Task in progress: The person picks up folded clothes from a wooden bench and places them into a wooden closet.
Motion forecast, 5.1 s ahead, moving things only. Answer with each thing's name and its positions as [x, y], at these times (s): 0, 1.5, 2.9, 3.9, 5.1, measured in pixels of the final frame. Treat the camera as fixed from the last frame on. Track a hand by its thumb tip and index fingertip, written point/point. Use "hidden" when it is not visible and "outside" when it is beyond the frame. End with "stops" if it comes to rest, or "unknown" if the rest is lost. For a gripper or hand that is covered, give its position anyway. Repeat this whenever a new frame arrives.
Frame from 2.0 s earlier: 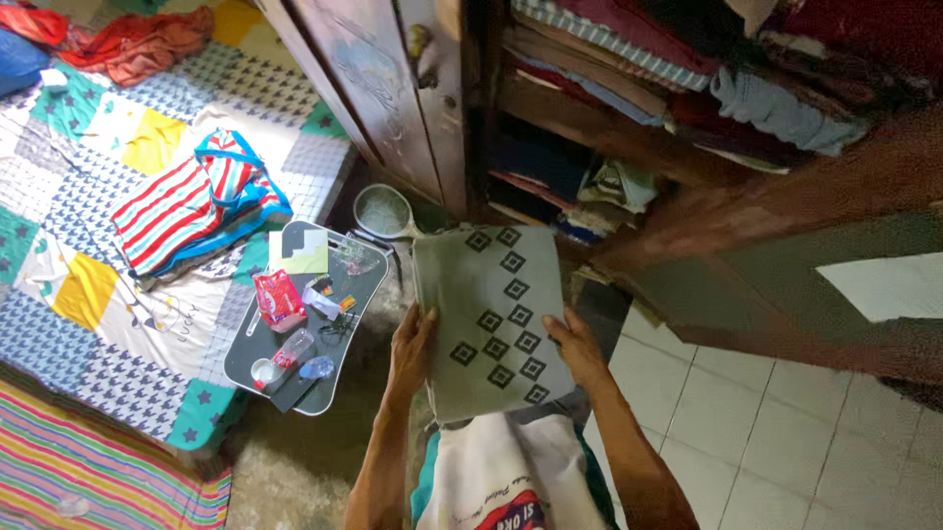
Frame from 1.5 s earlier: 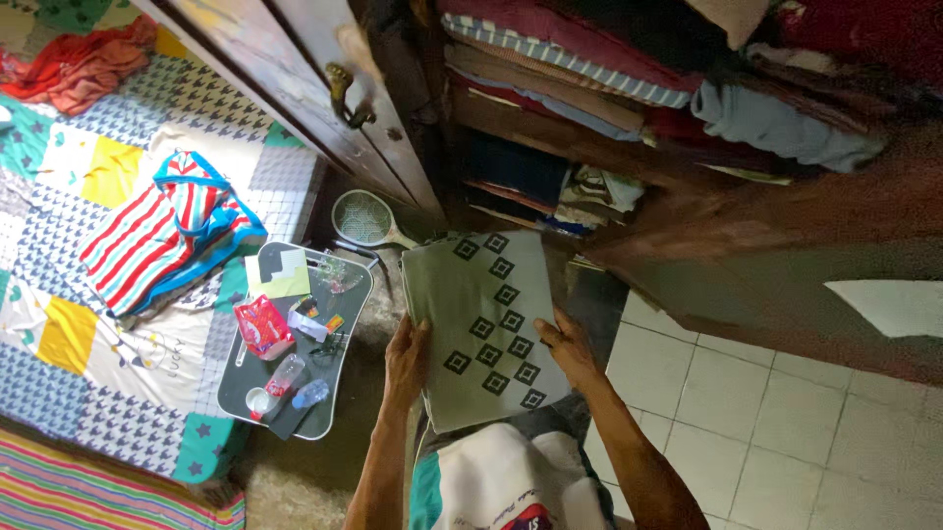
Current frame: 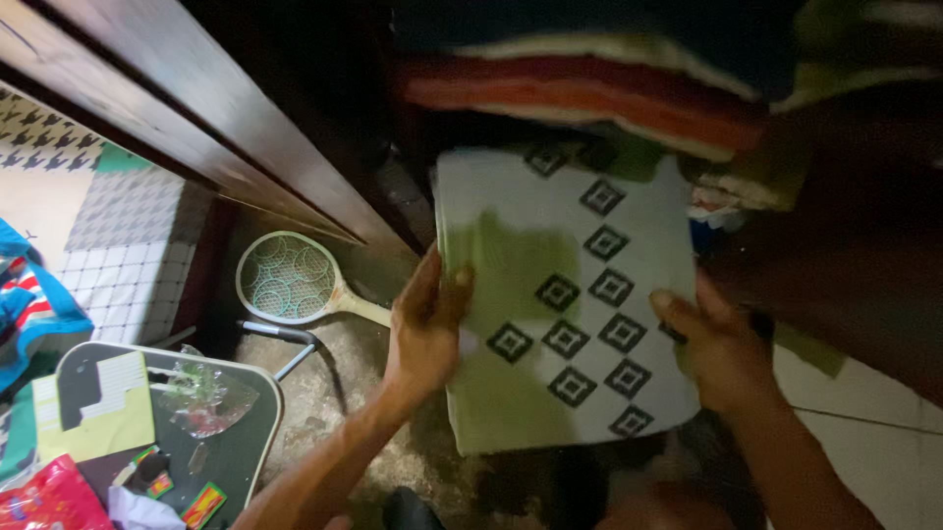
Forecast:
folded white cloth with black diamonds: [567, 294] [556, 152] [544, 163] [551, 181] [551, 181]
left hand: [462, 270]/[451, 229] [508, 77]/[504, 75] [512, 157]/[501, 161] [511, 309]/[515, 269] unknown
right hand: [656, 296]/[662, 261] [635, 104]/[643, 82] [556, 170]/[564, 176] [632, 245]/[630, 219] unknown

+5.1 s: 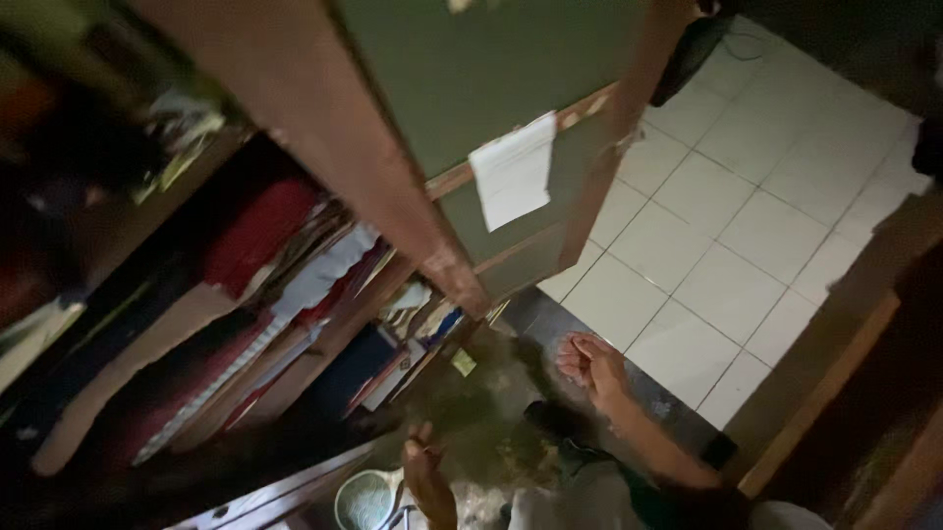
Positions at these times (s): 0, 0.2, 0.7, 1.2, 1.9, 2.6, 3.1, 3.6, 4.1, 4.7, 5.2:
left hand: [410, 445]/[412, 425] [443, 407]/[447, 390] [493, 380]/[494, 364] [550, 393]/[564, 377] [714, 359]/[716, 349] [872, 353]/[866, 351] outside/[939, 343] outside outside outside outside
right hand: [580, 336]/[570, 339] [617, 325]/[600, 323] [700, 367]/[683, 356] [788, 476]/[771, 454] [926, 521]/[909, 498] outside outside outside outside outside outside

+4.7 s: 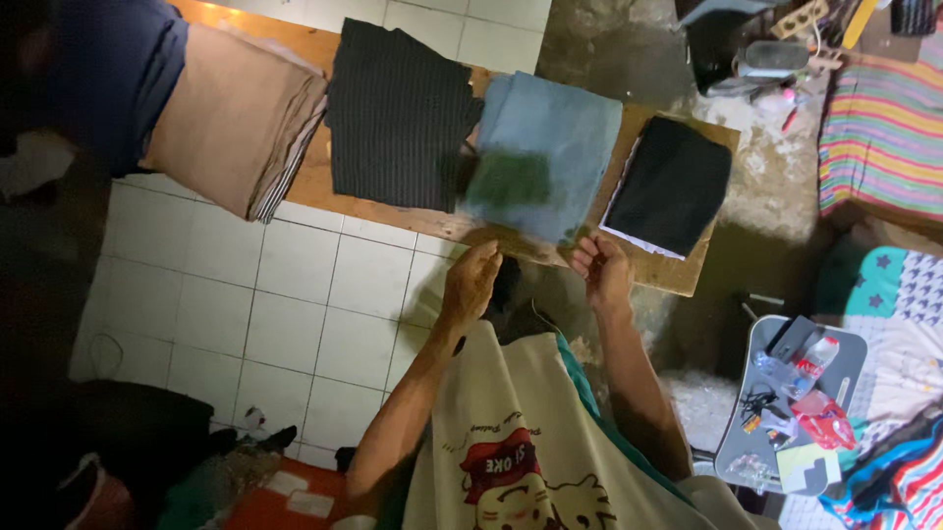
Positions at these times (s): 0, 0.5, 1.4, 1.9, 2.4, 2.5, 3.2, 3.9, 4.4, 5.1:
folded light blue jeans: [542, 158] [542, 158] [539, 150] [543, 115] [544, 152] [545, 159] [545, 178] [544, 181] [533, 182] [534, 218]
left hand: [498, 255]/[494, 242] [545, 231]/[541, 207] [557, 223]/[546, 177] [534, 145]/[514, 130] [554, 211]/[550, 174] [566, 218]/[553, 182] [512, 156]/[495, 166] [519, 138]/[511, 148] [520, 148]/[505, 131] [503, 183]/[498, 150]
right hand: [603, 241]/[594, 238] [604, 218]/[591, 213] [561, 201]/[563, 209] [569, 163]/[550, 162] [585, 149]/[579, 148] [581, 165]/[584, 154] [594, 171]/[588, 164] [597, 164]/[595, 165] [596, 173]/[605, 154] [599, 234]/[617, 215]

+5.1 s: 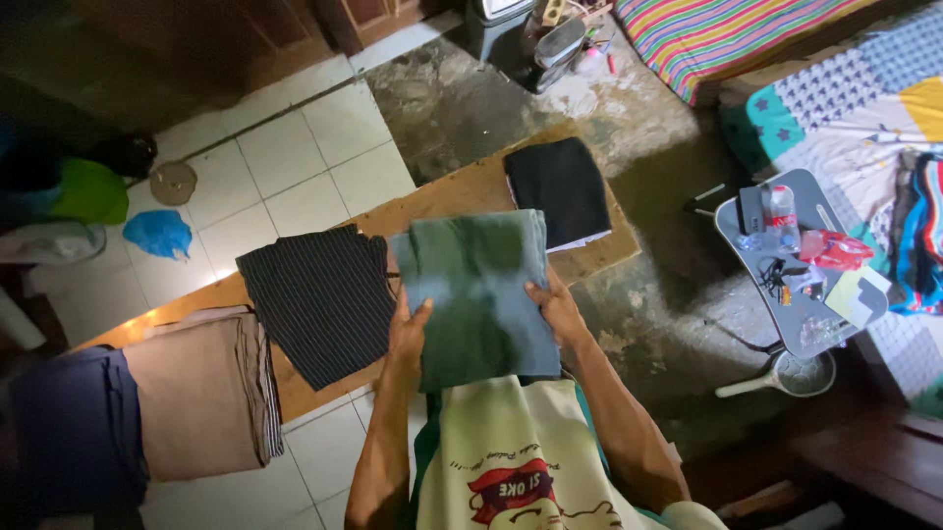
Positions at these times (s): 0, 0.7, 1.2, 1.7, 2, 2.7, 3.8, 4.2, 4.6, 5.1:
folded light blue jeans: [477, 299] [565, 331] [653, 364] [739, 387] [789, 411] [865, 452] [907, 483] [891, 509] outside [877, 524]
left hand: [430, 302]/[409, 278] [519, 309]/[506, 273] [615, 328]/[614, 286] [713, 345]/[715, 305] [775, 364]/[777, 331] [878, 399]/[877, 383] outside outside outside [937, 511]/[936, 506]
right hand: [527, 286]/[530, 259] [622, 343]/[634, 316] [708, 384]/[709, 361] [792, 418]/[799, 394] [838, 454]/[847, 436] [890, 510]/[903, 509] outside outside outside outside

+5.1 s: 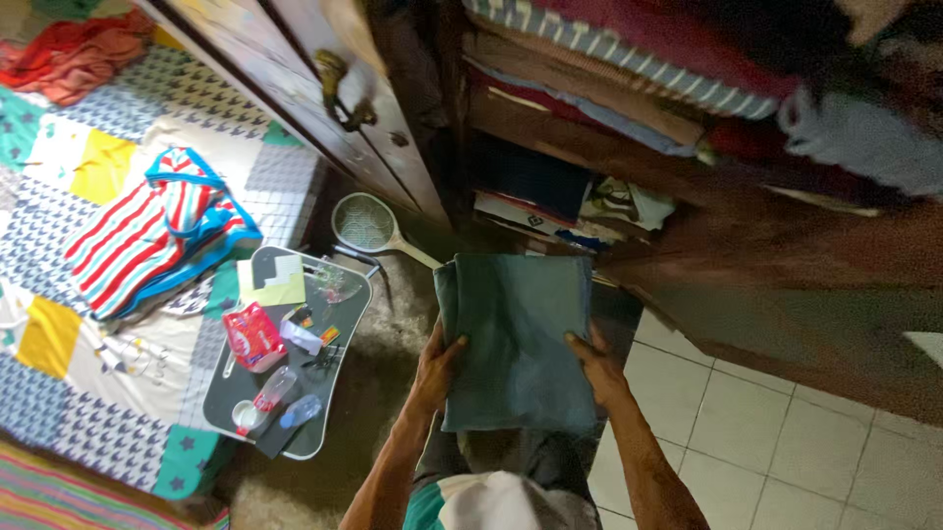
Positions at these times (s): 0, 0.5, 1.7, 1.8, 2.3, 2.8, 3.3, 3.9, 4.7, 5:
folded light blue jeans: [516, 342] [519, 306] [551, 199] [553, 189] [552, 186] [548, 182] [548, 182] [537, 187] [526, 202] [526, 202]
left hand: [466, 338]/[452, 304] [476, 291]/[470, 265] [499, 170]/[499, 170] [500, 157]/[502, 158] [505, 174]/[505, 168] [509, 160]/[508, 158] [520, 155]/[517, 154] [512, 195]/[505, 190] [468, 240]/[477, 232] [459, 246]/[468, 239]
right hand: [568, 334]/[575, 313] [554, 297]/[569, 287] [602, 199]/[600, 192] [609, 187]/[608, 182] [594, 167]/[595, 161] [590, 159]/[595, 152] [581, 153]/[588, 146] [546, 202]/[550, 194] [556, 239]/[548, 226] [568, 241]/[555, 233]

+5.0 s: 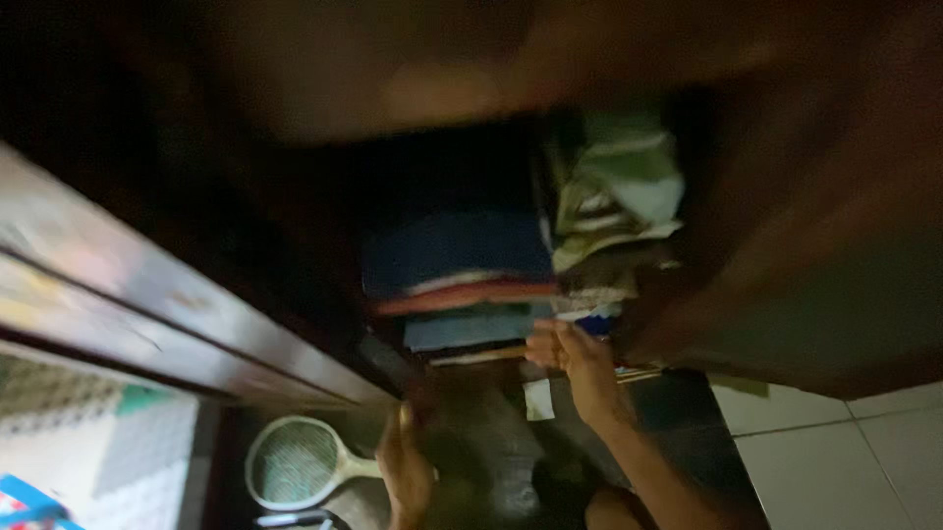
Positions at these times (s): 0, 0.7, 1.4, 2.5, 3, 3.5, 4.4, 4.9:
left hand: [402, 425]/[414, 405] [415, 529]/[453, 504] unknown
right hand: [564, 323]/[538, 325] [826, 381]/[750, 382] unknown

